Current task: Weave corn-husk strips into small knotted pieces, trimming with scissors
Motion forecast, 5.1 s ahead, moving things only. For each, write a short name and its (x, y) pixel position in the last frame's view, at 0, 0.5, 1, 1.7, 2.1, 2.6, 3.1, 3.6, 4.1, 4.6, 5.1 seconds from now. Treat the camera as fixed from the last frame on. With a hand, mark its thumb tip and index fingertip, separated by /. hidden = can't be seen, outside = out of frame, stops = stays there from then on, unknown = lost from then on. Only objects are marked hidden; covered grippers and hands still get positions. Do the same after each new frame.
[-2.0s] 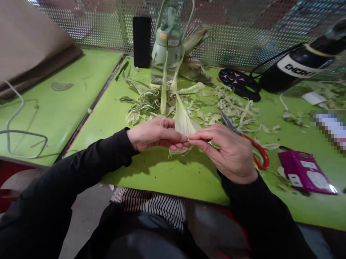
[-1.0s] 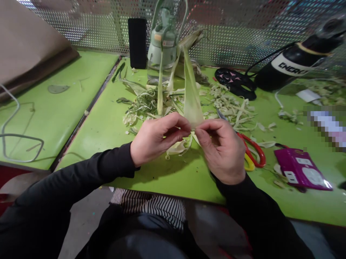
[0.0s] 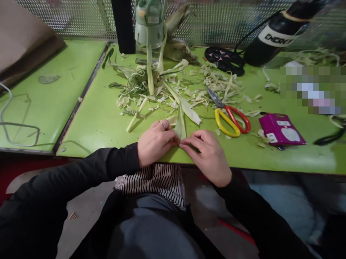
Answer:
left hand: (175, 140)/(175, 141) (172, 141)/(173, 141) (172, 140)/(170, 141) (168, 138)/(171, 139) (170, 140)/(173, 142) (174, 140)/(172, 142) (171, 138)/(168, 139) (175, 136)/(176, 140) (174, 137)/(171, 140) (171, 135)/(171, 136) (176, 135)/(174, 139)
right hand: (181, 143)/(181, 143) (181, 145)/(181, 146) (182, 143)/(183, 147) (181, 142)/(183, 143) (186, 142)/(183, 143) (185, 143)/(183, 144) (182, 140)/(185, 143) (183, 138)/(187, 140) (186, 142)/(184, 141) (183, 139)/(185, 141) (187, 138)/(183, 139)

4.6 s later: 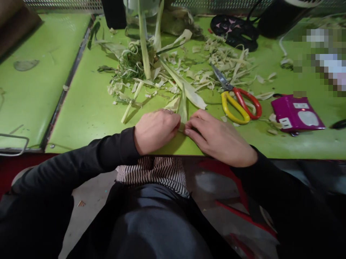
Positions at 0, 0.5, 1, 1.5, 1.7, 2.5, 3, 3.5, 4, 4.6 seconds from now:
pale green corn-husk strip: (183, 111) (182, 107) (182, 109) (177, 105) (178, 107) (180, 116) (181, 114) (182, 111) (178, 81) (182, 85)
left hand: (172, 125)/(172, 126) (177, 124)/(175, 129) (176, 125)/(173, 127) (176, 123)/(174, 126) (173, 124)/(171, 127) (169, 127)/(169, 128) (173, 124)/(174, 129) (178, 124)/(172, 125) (171, 84)/(172, 84) (174, 83)/(170, 87)
right hand: (186, 129)/(188, 131) (190, 127)/(186, 128) (186, 129)/(185, 129) (186, 123)/(188, 124) (187, 128)/(186, 128) (185, 131)/(186, 131) (188, 131)/(185, 132) (184, 126)/(186, 128) (179, 81)/(181, 79) (184, 87)/(182, 86)

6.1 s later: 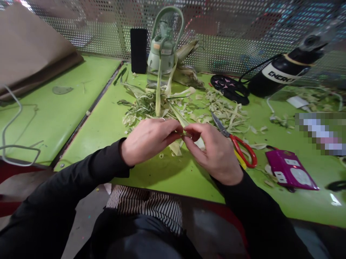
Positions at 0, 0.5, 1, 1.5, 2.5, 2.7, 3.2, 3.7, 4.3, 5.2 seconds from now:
left hand: (179, 134)/(177, 132) (175, 136)/(173, 135) (176, 133)/(174, 132) (179, 132)/(176, 132) (184, 137)/(181, 135) (182, 131)/(183, 130) (179, 129)/(176, 130) (186, 134)/(172, 133) (181, 133)/(174, 138) (186, 131)/(179, 137)
right hand: (187, 136)/(182, 130) (182, 139)/(181, 138) (184, 137)/(185, 127) (184, 136)/(188, 132) (190, 136)/(189, 133) (191, 134)/(192, 133) (189, 134)/(189, 138) (189, 135)/(188, 134) (189, 132)/(191, 142) (190, 130)/(191, 132)

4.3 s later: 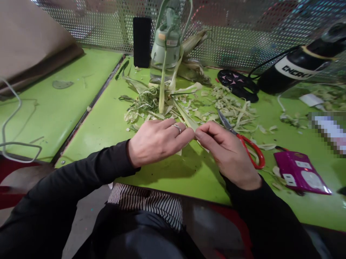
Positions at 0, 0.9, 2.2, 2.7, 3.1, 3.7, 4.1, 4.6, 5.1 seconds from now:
pale green corn-husk strip: (195, 135) (193, 134) (195, 140) (196, 140) (201, 139) (196, 142) (198, 141) (197, 140) (193, 134)
left hand: (186, 132)/(178, 136) (192, 130)/(184, 136) (202, 150)/(186, 153) (196, 149)/(189, 153) (204, 145)/(193, 148) (196, 153)/(187, 154) (201, 152)/(194, 145) (196, 148)/(191, 148) (196, 144)/(187, 148)
right hand: (194, 131)/(196, 141) (196, 129)/(197, 131) (190, 139)/(190, 138) (193, 142)/(192, 137) (200, 137)/(202, 138) (194, 143)/(190, 136) (199, 136)/(195, 134) (195, 139)/(191, 135) (190, 135)/(191, 133)

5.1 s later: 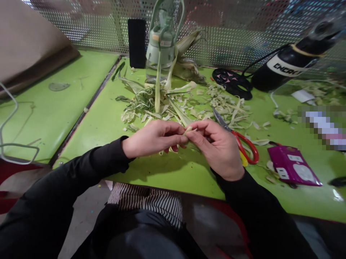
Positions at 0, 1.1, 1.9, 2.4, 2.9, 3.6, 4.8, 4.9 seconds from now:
pale green corn-husk strip: (188, 132) (189, 140) (191, 137) (190, 135) (187, 133) (191, 138) (190, 131) (191, 131)
left hand: (191, 141)/(183, 145) (189, 150)/(183, 144) (193, 146)/(187, 145) (189, 145)/(186, 141) (191, 140)/(181, 136) (191, 152)/(186, 145) (191, 142)/(185, 135) (192, 142)/(186, 134)
right hand: (185, 132)/(186, 131) (186, 140)/(182, 139) (187, 140)/(187, 136) (187, 137)/(188, 136) (186, 137)/(192, 138) (190, 140)/(187, 136) (188, 134)/(193, 136) (189, 134)/(192, 135)

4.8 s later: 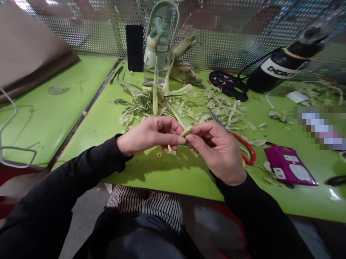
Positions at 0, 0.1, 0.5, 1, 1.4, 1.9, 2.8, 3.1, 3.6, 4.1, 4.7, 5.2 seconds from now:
pale green corn-husk strip: (187, 132) (187, 132) (183, 139) (186, 132) (183, 145) (184, 126) (178, 119) (169, 106) (174, 103) (173, 105) stops
scissors with red and yellow handles: (230, 134) (230, 134) (230, 134) (230, 134) (230, 134) (230, 134) (228, 133) (252, 127) (204, 144) (199, 144) (194, 146) hidden
left hand: (188, 143)/(182, 136) (189, 143)/(183, 136) (184, 149)/(177, 144) (184, 143)/(178, 137) (181, 156)/(176, 150) (181, 132)/(175, 129) (179, 124)/(169, 118) (169, 110)/(160, 108) (173, 107)/(163, 106) (177, 113)/(166, 104) (176, 112)/(164, 103) (176, 113)/(167, 104)
right hand: (185, 135)/(190, 137) (186, 135)/(189, 136) (181, 140)/(180, 138) (183, 136)/(181, 132) (179, 149)/(177, 144) (194, 125)/(193, 121) (238, 151)/(237, 143) (239, 138)/(252, 143) (192, 155)/(205, 143) (188, 153)/(197, 148) (178, 153)/(191, 152) unknown

